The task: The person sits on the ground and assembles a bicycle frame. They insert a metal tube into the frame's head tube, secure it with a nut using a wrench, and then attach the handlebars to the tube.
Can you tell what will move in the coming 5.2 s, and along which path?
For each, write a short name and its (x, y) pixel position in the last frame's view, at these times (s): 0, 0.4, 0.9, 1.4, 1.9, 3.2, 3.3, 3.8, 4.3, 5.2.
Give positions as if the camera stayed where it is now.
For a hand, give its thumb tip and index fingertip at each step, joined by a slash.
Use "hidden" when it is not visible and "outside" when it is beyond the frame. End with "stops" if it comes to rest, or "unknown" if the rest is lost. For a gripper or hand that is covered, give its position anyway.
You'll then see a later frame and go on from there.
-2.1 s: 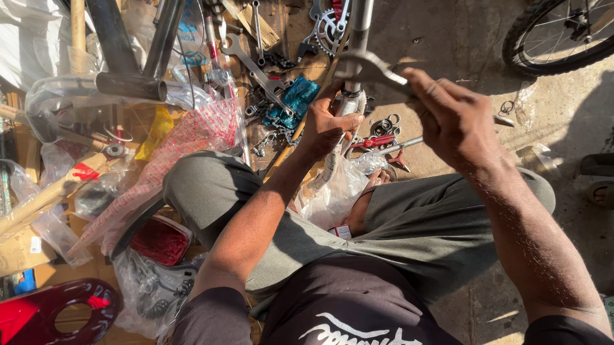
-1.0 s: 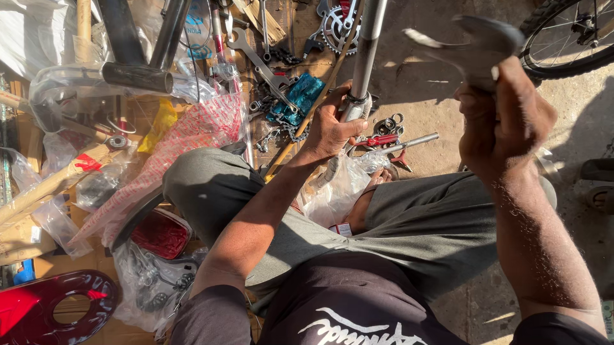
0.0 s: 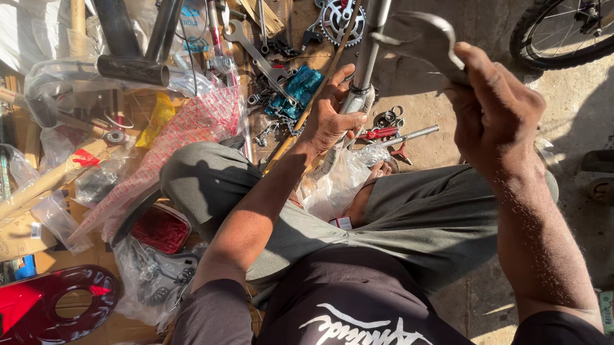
silver bicycle fork: (356, 101) (356, 105) (358, 98) (328, 75) (328, 82) (325, 92) (325, 91) (327, 90) (348, 99) (353, 125)
large open-end wrench: (457, 72) (442, 70) (468, 64) (371, 93) (372, 110) (363, 119) (362, 118) (371, 111) (416, 111) (390, 129)
left hand: (363, 122)/(350, 71) (363, 120)/(354, 69) (365, 114)/(357, 68) (323, 96)/(320, 91) (298, 64)/(308, 49) (299, 64)/(309, 60) (299, 66)/(311, 65) (307, 74)/(313, 68) (340, 100)/(334, 78) (318, 78)/(351, 59)
right hand: (452, 91)/(459, 58) (443, 87)/(451, 57) (455, 72)/(470, 46) (384, 107)/(361, 112) (362, 140)/(351, 126) (344, 154)/(343, 133) (345, 154)/(344, 135) (364, 127)/(355, 118) (423, 88)/(406, 89) (372, 138)/(367, 134)

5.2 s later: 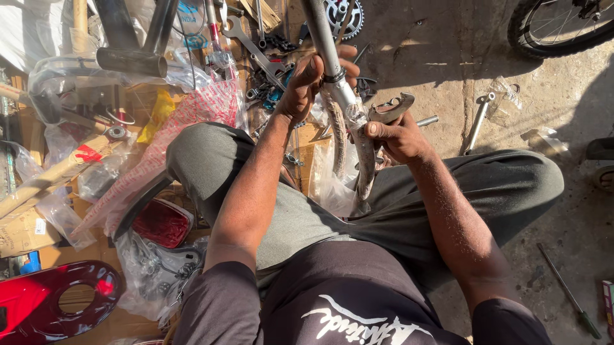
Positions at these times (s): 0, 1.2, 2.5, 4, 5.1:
silver bicycle fork: (352, 111) (307, 70) (316, 78) (303, 61) (307, 68)
large open-end wrench: (389, 115) (384, 67) (385, 67) (380, 132) (419, 111)
left hand: (315, 62)/(348, 45) (312, 74)/(300, 60) (317, 86)/(305, 70) (312, 77)/(290, 37) (302, 78)/(302, 65)
right hand: (371, 124)/(366, 121) (378, 86)/(392, 44) (378, 91)/(398, 55) (381, 115)/(374, 116) (374, 127)/(364, 121)

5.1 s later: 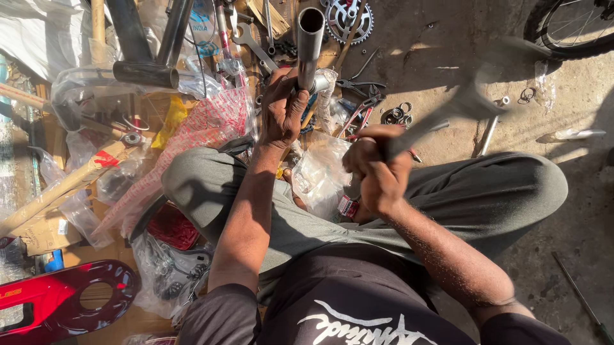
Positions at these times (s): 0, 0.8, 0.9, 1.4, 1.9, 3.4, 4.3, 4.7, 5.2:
silver bicycle fork: (309, 80) (307, 90) (306, 88) (307, 82) (293, 58) (331, 93) (344, 111) (352, 110) (377, 122)
large open-end wrench: (417, 129) (454, 125) (468, 180) (387, 99) (369, 96) (373, 118) (395, 125) (451, 102) (511, 160)
left hand: (303, 91)/(303, 77) (308, 99)/(304, 78) (306, 98)/(302, 77) (310, 97)/(293, 70) (289, 78)/(285, 76) (318, 72)/(315, 62) (343, 114)/(336, 105) (352, 121)/(345, 109) (378, 122)/(372, 107)
right hand: (372, 144)/(363, 137) (400, 135)/(396, 125) (395, 158)/(387, 146) (358, 124)/(349, 117) (353, 110)/(344, 102) (363, 118)/(343, 126) (409, 135)/(379, 114) (458, 132)/(428, 99) (505, 175)/(474, 129)

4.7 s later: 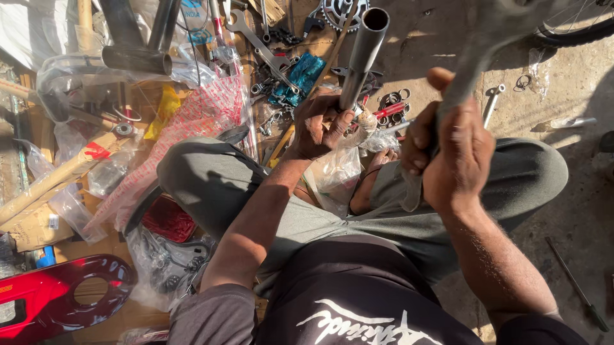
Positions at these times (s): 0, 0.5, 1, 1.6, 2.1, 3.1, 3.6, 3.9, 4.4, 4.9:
silver bicycle fork: (349, 103) (375, 115) (369, 107) (361, 90) (355, 70) (358, 84) (351, 78) (349, 94) (304, 68) (289, 73)
large open-end wrench: (455, 94) (515, 152) (525, 169) (430, 151) (439, 124) (454, 43) (438, 66) (392, 85) (381, 151) (346, 121)
left hand: (350, 115)/(342, 102) (376, 115)/(370, 100) (372, 119)/(366, 103) (354, 102)/(342, 94) (357, 98)/(348, 90) (353, 109)/(341, 104) (343, 105)/(327, 102) (341, 108)/(336, 101) (291, 102)/(294, 81) (243, 59)/(261, 49)
right hand: (463, 124)/(430, 91) (509, 168)/(476, 121) (511, 192)/(490, 137) (424, 150)/(419, 149) (433, 135)/(432, 124) (449, 54)/(447, 36) (432, 73)/(434, 54) (393, 85)/(391, 74) (368, 118)/(354, 120) (329, 155)/(330, 137)

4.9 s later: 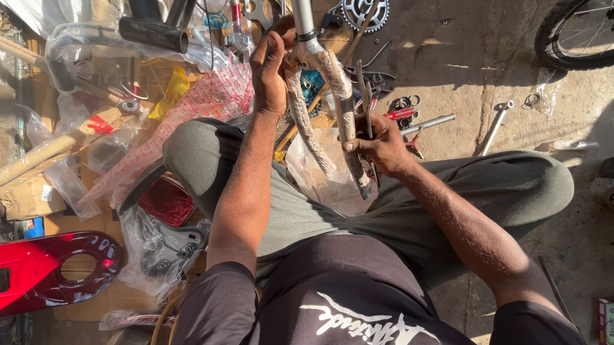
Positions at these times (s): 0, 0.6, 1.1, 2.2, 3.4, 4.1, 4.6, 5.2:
silver bicycle fork: (317, 58) (327, 82) (347, 78) (347, 94) (349, 92) (363, 90) (360, 100) (347, 73)
large open-end wrench: (366, 113) (377, 112) (392, 51) (406, 70) (383, 103) (410, 101) (408, 86) (399, 104)
left hand: (275, 38)/(292, 31) (313, 45)/(335, 54) (327, 51)/(355, 51) (339, 66)/(354, 65) (342, 57)/(348, 62) (360, 68)/(360, 69) (363, 76)/(358, 72) (357, 100)/(345, 98)
right hand: (346, 145)/(348, 128) (362, 114)/(367, 117) (386, 53)/(376, 31) (391, 73)/(378, 54) (382, 106)/(389, 69) (407, 90)/(410, 51) (406, 86)/(425, 58) (394, 100)/(405, 80)

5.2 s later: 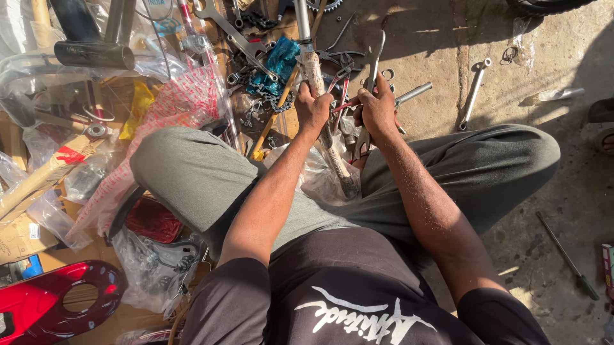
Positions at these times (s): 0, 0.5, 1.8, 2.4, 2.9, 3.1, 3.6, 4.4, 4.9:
silver bicycle fork: (312, 69) (329, 71) (352, 65) (351, 54) (346, 61) (348, 67) (344, 64) (353, 77) (349, 82)
large open-end wrench: (369, 94) (367, 90) (374, 80) (368, 82) (394, 50) (406, 21) (407, 3) (402, 41) (420, 34)
left hand: (327, 96)/(315, 95) (342, 99)/(335, 94) (331, 56)/(328, 39) (353, 68)/(348, 26) (348, 72)/(349, 43) (350, 71)/(349, 40) (342, 77)/(350, 48) (345, 84)/(361, 51) (338, 99)/(354, 62)
right hand: (363, 91)/(371, 68) (359, 91)/(370, 69) (348, 112)/(356, 93) (351, 97)/(357, 89) (397, 59)/(394, 38) (394, 31)/(383, 7) (409, 12)/(405, 17) (392, 55)/(390, 30) (389, 58)/(386, 46)

